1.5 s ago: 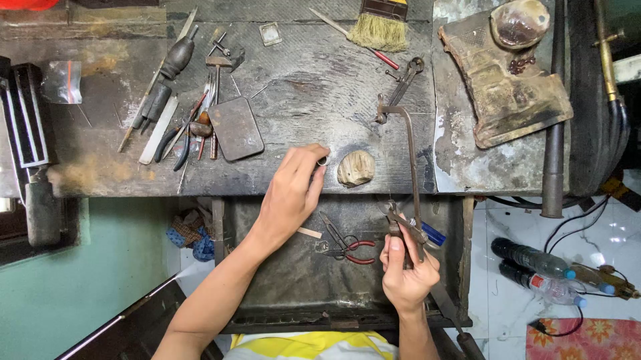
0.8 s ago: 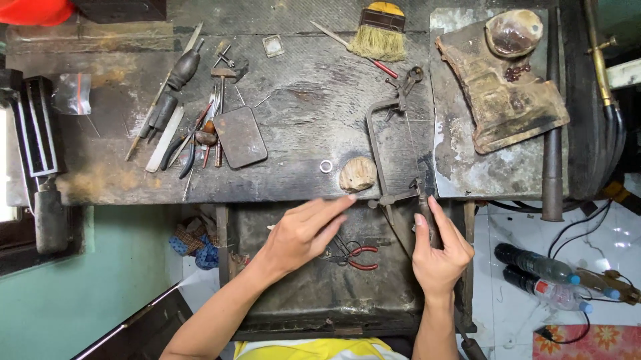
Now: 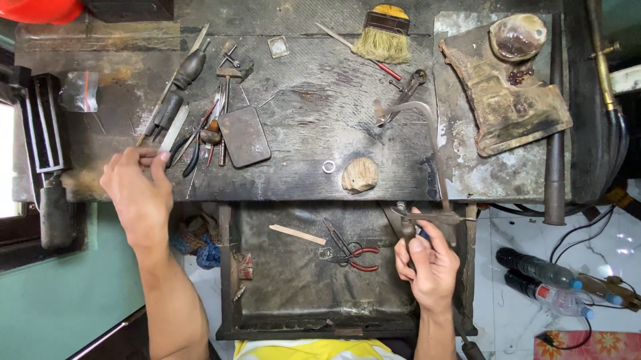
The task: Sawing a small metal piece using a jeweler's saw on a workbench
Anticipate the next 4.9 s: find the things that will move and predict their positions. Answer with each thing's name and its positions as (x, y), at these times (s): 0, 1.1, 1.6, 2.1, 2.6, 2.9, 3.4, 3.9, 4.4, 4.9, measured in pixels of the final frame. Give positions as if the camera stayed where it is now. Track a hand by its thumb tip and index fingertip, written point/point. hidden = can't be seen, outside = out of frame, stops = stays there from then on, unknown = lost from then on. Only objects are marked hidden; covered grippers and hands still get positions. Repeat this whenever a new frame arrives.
jeweler's saw: (436, 180) (336, 223) (388, 211) (444, 181) (419, 179) (415, 178) (419, 184) (366, 192) (352, 194) (352, 197)
small silver ring: (329, 166) (329, 166) (329, 166) (329, 166) (333, 167) (339, 167) stops
white wax stick: (174, 130) (314, 221) (205, 150) (123, 133) stops
left hand: (160, 155)/(160, 155) (297, 235)/(302, 244) (204, 180)/(205, 175) (287, 173)/(285, 163) (342, 177)/(341, 156) (342, 172)/(344, 162) (346, 171)/(342, 163) (342, 172)/(340, 169) (339, 170)/(339, 170) (337, 168)/(336, 173)
right hand: (414, 243)/(418, 213) (352, 276)/(348, 252) (396, 251)/(400, 231) (411, 240)/(426, 211) (434, 226)/(446, 209) (434, 219)/(446, 201) (381, 248)/(400, 211) (367, 242)/(367, 226) (360, 238)/(363, 220) (361, 246)/(363, 224)

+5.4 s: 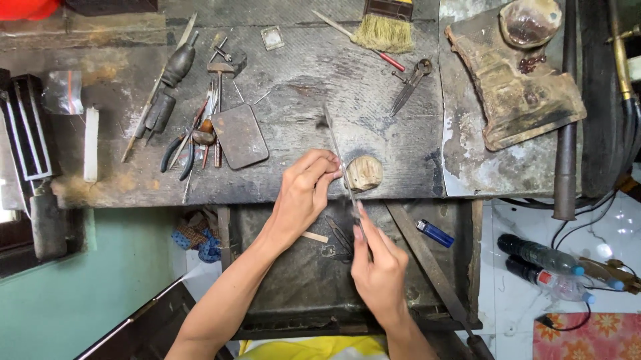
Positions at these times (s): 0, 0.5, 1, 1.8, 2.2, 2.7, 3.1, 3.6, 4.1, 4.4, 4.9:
jeweler's saw: (349, 186) (348, 185) (355, 202) (348, 183) (355, 196) (349, 186) (353, 203) (347, 181) (351, 194) (346, 180) (353, 197)
right hand: (358, 232)/(359, 209) (359, 233)/(360, 213) (367, 251)/(368, 226) (357, 226)/(359, 203) (365, 248)/(367, 226) (359, 231)/(360, 209) (365, 253)/(366, 227) (355, 227)/(356, 202) (358, 241)/(360, 216) (356, 228)/(357, 204) (364, 248)/(365, 224)

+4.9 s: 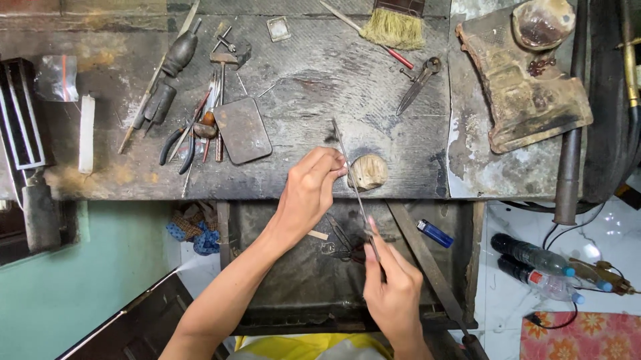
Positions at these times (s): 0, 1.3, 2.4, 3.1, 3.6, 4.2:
jeweler's saw: (359, 198) (359, 179) (356, 186) (356, 194) (358, 195) (356, 190)
right hand: (368, 250)/(370, 226) (369, 229)/(370, 209) (365, 230)/(367, 209) (366, 245)/(366, 221) (367, 248)/(370, 227) (364, 243)/(365, 218)

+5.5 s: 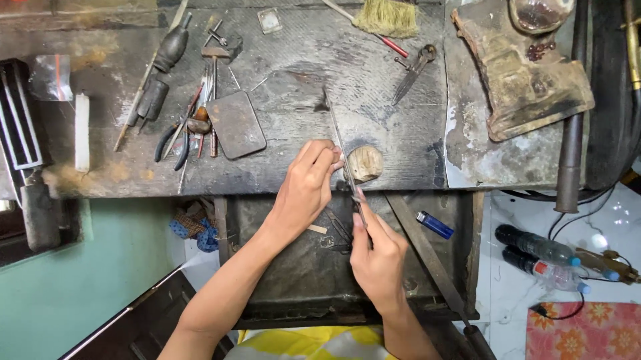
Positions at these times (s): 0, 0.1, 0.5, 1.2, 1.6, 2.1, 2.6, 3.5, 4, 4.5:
jeweler's saw: (348, 170) (350, 178) (352, 185) (348, 173) (347, 168) (349, 173) (349, 177) (356, 189) stops
right hand: (358, 218)/(359, 195) (359, 229)/(360, 204) (362, 235)/(362, 216) (359, 223)/(361, 205) (358, 218)/(363, 198) (360, 221)/(360, 209) (361, 225)/(364, 206) (364, 238)/(364, 218) (371, 245)/(372, 227) (372, 245)/(372, 223)

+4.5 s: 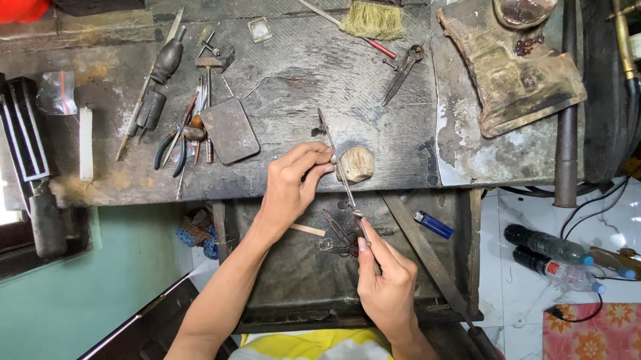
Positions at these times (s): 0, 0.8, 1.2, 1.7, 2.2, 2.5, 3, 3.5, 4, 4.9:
jeweler's saw: (347, 188) (343, 180) (340, 174) (340, 173) (343, 180) (342, 181) (379, 185) (405, 183) (406, 181) (400, 188)
small silver ring: (335, 160) (335, 156) (333, 157) (332, 157) (334, 158) (333, 159) (334, 158) (324, 162) stops
left hand: (330, 163)/(330, 160) (326, 160)/(329, 163) (323, 159)/(327, 162) (319, 159)/(323, 166) (324, 160)/(326, 162) (322, 161)/(325, 166) (327, 162)/(329, 159) (318, 169)/(324, 155) (259, 172)/(261, 156) (240, 183)/(195, 109)
right hand: (364, 244)/(364, 222) (355, 232)/(357, 211) (354, 222)/(355, 201) (349, 224)/(352, 207) (352, 227)/(355, 211) (356, 235)/(358, 216) (381, 246)/(377, 236) (401, 246)/(402, 230) (404, 246)/(404, 229) (396, 252)/(397, 239)

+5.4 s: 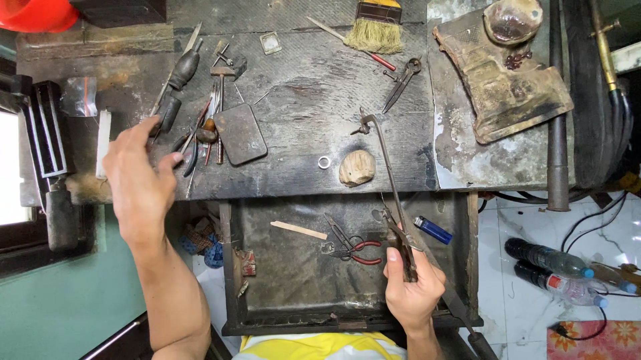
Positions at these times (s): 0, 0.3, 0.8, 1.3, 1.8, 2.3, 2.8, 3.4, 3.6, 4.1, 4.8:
jeweler's saw: (394, 190) (392, 189) (380, 193) (334, 217) (376, 198) (418, 187) (354, 188) (344, 187) stops
small silver ring: (324, 162) (324, 162) (324, 162) (324, 162) (324, 162) (335, 165) stops
white wax stick: (103, 142) (102, 138) (164, 135) (298, 207) (171, 120) (180, 126) stops
left hand: (176, 156)/(157, 118) (101, 155)/(82, 137) (172, 161)/(161, 152) (288, 222)/(298, 215) (169, 133)/(155, 119) (334, 170)/(337, 158) (335, 167)/(334, 164) (331, 166)/(332, 164) (329, 166)/(331, 166) stops
right hand: (394, 251)/(400, 229) (394, 248)/(400, 232) (378, 255)/(384, 232) (356, 272)/(361, 249) (374, 261)/(379, 237) (384, 259)/(411, 228) (367, 242)/(371, 222) (358, 236)/(360, 216) stops

